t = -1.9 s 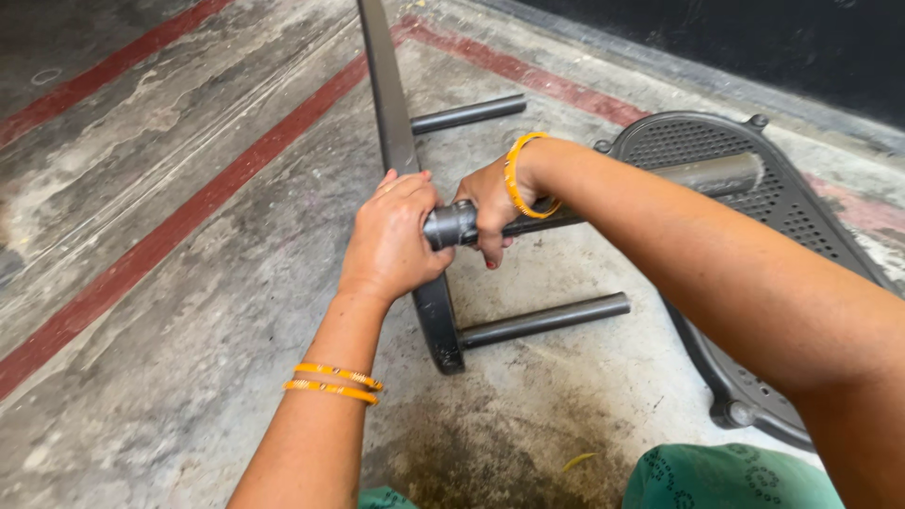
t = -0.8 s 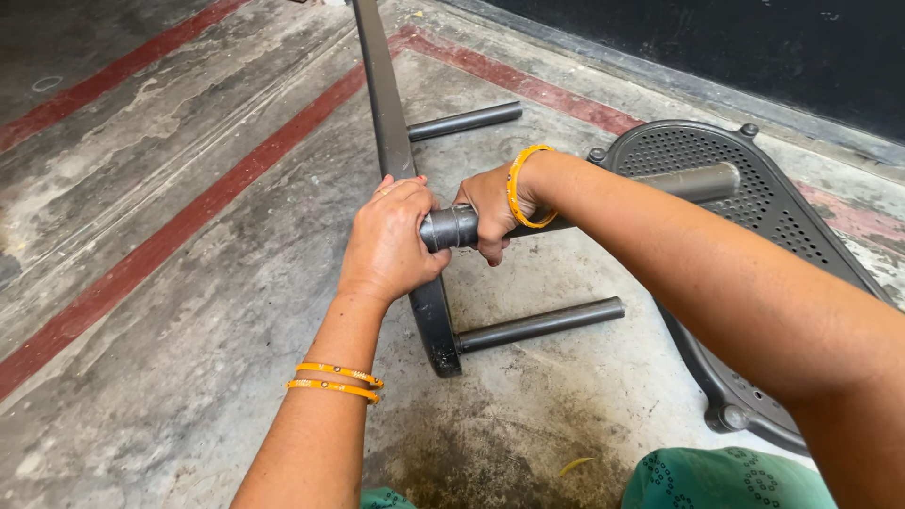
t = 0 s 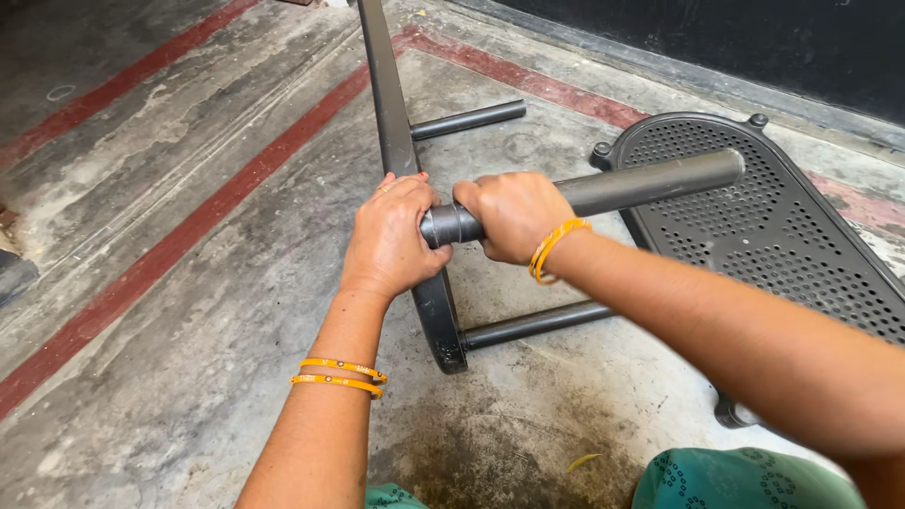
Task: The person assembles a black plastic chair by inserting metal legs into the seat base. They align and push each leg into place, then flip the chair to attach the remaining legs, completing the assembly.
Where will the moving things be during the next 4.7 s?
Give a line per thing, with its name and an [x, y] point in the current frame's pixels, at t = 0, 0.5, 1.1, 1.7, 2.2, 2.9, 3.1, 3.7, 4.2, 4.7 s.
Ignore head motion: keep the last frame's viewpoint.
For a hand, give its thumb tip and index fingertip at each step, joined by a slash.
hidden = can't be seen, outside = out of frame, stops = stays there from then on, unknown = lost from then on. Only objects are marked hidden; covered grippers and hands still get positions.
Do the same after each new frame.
black oval plastic tabletop: [403, 167] [405, 163] [406, 167] [434, 268] [434, 268] [434, 268] [434, 268] [413, 114] [391, 147] [367, 195]
dark gray tubular leg: [591, 194] [561, 302] [583, 251] [659, 215] [818, 274] [810, 283] [753, 244] stops
left hand: [442, 243]/[435, 212] [447, 226]/[437, 210] [447, 223]/[447, 202] [585, 289]/[583, 248] [752, 348]/[736, 318] [740, 344]/[761, 313] [704, 325]/[718, 304] [479, 179]/[472, 155] [407, 204]/[393, 183] [343, 257]/[334, 233]
right hand: [492, 231]/[479, 209] [496, 298]/[493, 284] [515, 276]/[511, 252] [621, 262]/[601, 244] [761, 323]/[751, 312] [768, 317]/[754, 286] [738, 286]/[732, 261] [530, 235]/[506, 191] [409, 245]/[405, 205] [471, 298]/[445, 274]

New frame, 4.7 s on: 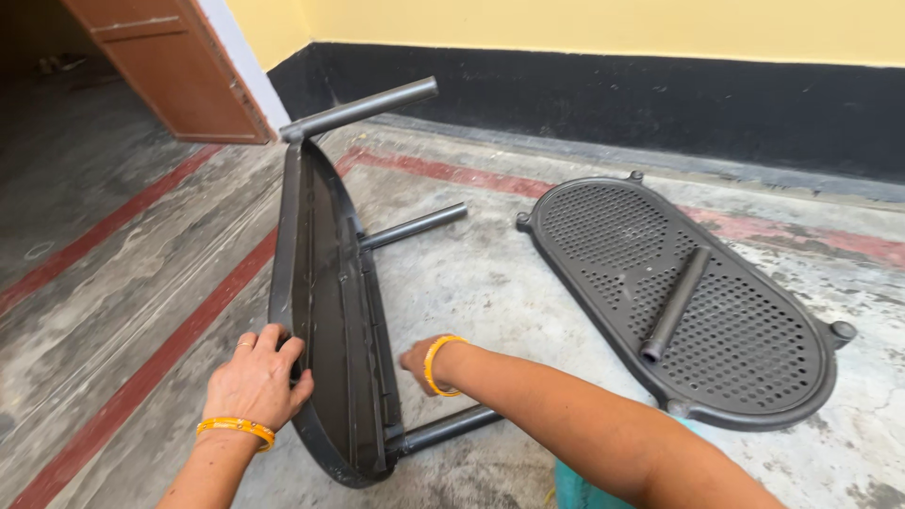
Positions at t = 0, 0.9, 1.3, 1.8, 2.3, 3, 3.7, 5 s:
black oval plastic tabletop: [328, 304] [339, 274] [339, 260] [307, 298] [311, 327] [335, 322] [370, 317] [369, 343]
dark gray tubular leg: [368, 107] [368, 107] [368, 107] [368, 107] [368, 107] [424, 127] [457, 143] [535, 208]
left hand: [307, 376]/[297, 354] [323, 295]/[292, 283] [327, 268]/[292, 260] [261, 303]/[244, 267] [235, 351]/[234, 309] [333, 232]/[319, 192] [369, 185]/[361, 154] [418, 216]/[431, 178]
right hand: [437, 387]/[411, 368] [338, 315]/[331, 309] [306, 310]/[305, 305] [339, 329]/[335, 294] [453, 223]/[451, 183] [458, 186]/[442, 156] [430, 178]/[424, 150] [492, 245]/[506, 214]

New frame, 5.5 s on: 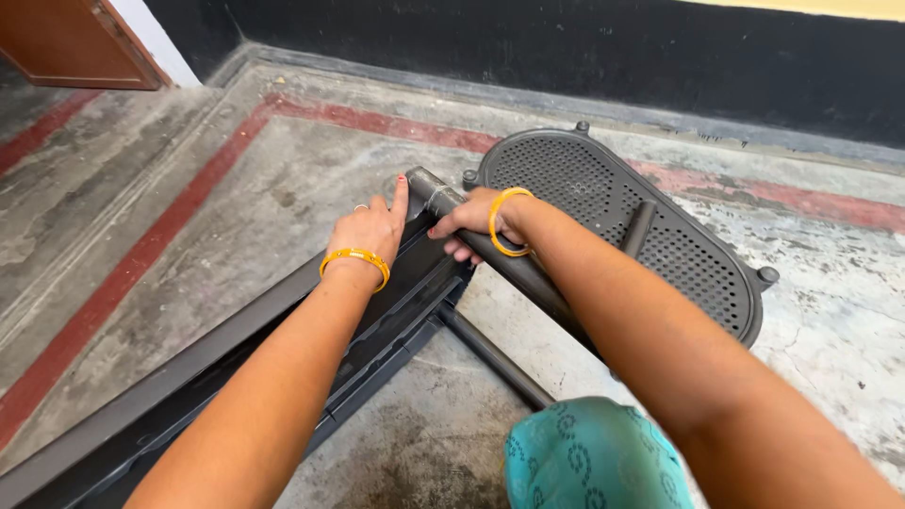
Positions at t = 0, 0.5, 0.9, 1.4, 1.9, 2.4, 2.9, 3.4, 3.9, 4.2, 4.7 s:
black oval plastic tabletop: [283, 382] [294, 355] [287, 347] [280, 322] [312, 304] [320, 293] [288, 281] [294, 279] [256, 306] [261, 330] [262, 315]
dark gray tubular leg: [523, 276] [494, 200] [455, 171] [392, 144] [458, 178] [439, 150] [403, 142] [390, 141] [360, 156] [336, 120] [415, 109]
left hand: [383, 227]/[397, 173] [420, 216]/[437, 175] [419, 209]/[434, 172] [365, 204]/[372, 162] [351, 193]/[361, 149] [332, 178]/[328, 150] [342, 164]/[338, 147] [328, 158]/[327, 128] unknown
right hand: [431, 236]/[443, 239] [439, 239]/[453, 234] [447, 232]/[457, 231] [401, 207]/[415, 179] [386, 190]/[391, 169] [361, 173]/[364, 162] [368, 176]/[378, 172] [353, 171]/[360, 169] [356, 187]/[357, 182] [385, 196]/[396, 190] [387, 185]/[398, 167]

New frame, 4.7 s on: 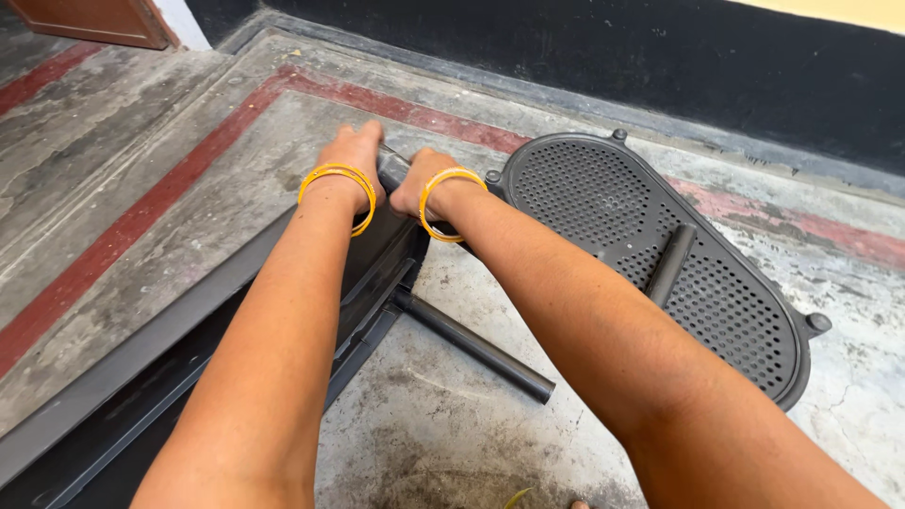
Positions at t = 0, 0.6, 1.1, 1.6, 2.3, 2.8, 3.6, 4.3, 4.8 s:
black oval plastic tabletop: [240, 361] [235, 395] [232, 387] [277, 350] [278, 337] [269, 342] [244, 356] [259, 365] [248, 366]
dark gray tubular leg: [509, 247] [509, 248] [510, 254] [518, 232] [501, 235] [496, 235] [514, 231] [501, 243] [512, 229]
right hand: [402, 211]/[416, 188] [404, 216]/[416, 188] [404, 224]/[417, 222] [400, 196]/[405, 172] [398, 202]/[405, 194] [393, 215]/[409, 213] [408, 204]/[415, 179] [389, 217]/[403, 211] [406, 189]/[411, 169]

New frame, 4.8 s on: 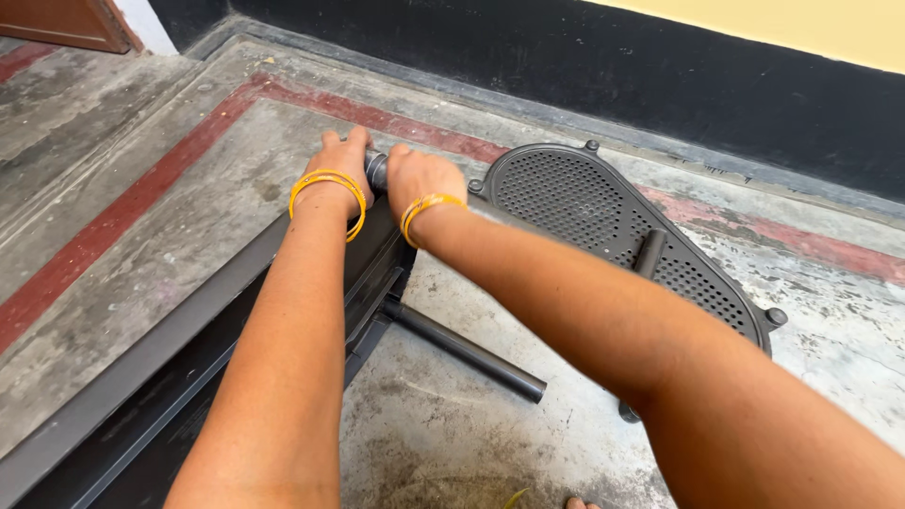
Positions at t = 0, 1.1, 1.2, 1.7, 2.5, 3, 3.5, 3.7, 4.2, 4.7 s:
black oval plastic tabletop: [240, 368] [241, 379] [241, 379] [241, 380] [236, 390] [254, 359] [244, 381] [240, 379] [248, 369] [252, 384]
dark gray tubular leg: [509, 226] [527, 230] [535, 236] [495, 237] [512, 245] [499, 240] [515, 230] [503, 239] [501, 243] [526, 225]
right hand: [403, 185]/[407, 166] [410, 187]/[413, 168] [407, 186]/[410, 166] [388, 221]/[406, 215] [409, 205]/[415, 178] [392, 223]/[412, 219] [418, 197]/[419, 172] [395, 217]/[408, 206] [395, 219]/[417, 217] [424, 200]/[422, 170]

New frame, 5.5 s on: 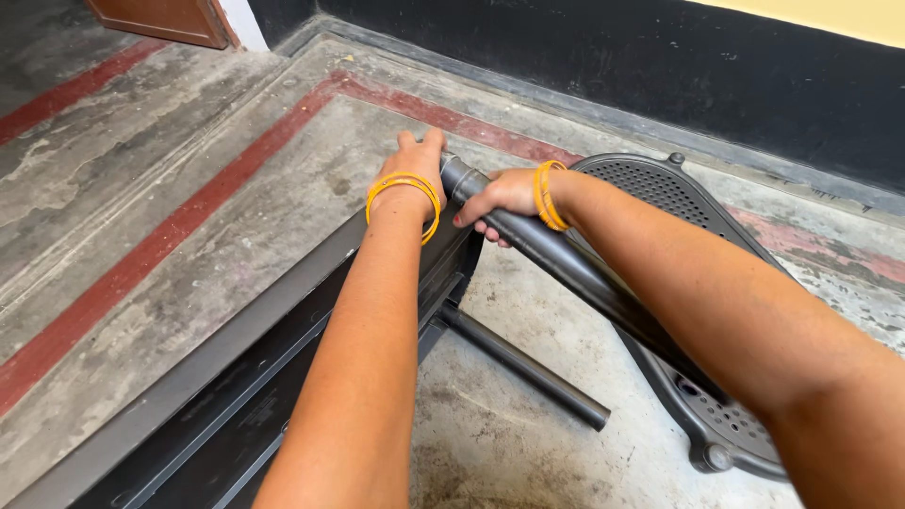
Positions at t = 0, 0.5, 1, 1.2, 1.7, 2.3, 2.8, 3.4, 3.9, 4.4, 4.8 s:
black oval plastic tabletop: [290, 375] [287, 378] [371, 324] [387, 307] [398, 305] [331, 375] [258, 430] [292, 192] [405, 81] [364, 60] [250, 58]
dark gray tubular leg: [580, 276] [674, 243] [654, 265] [658, 265] [691, 303] [755, 326] stops
left hand: [428, 196]/[439, 147] [425, 196]/[435, 145] [415, 194]/[425, 139] [419, 193]/[426, 140] [420, 188]/[428, 137] [382, 233]/[386, 167] [215, 353]/[199, 330] [106, 79]/[78, 19] outside outside outside
right hand: [466, 225]/[479, 217] [543, 192]/[539, 169] [575, 291]/[560, 283] [617, 312]/[601, 302] [669, 353]/[653, 342] [474, 321]/[458, 273] [310, 375]/[327, 308] [430, 187]/[464, 182] [533, 69]/[548, 89] [582, 65]/[586, 88] outside

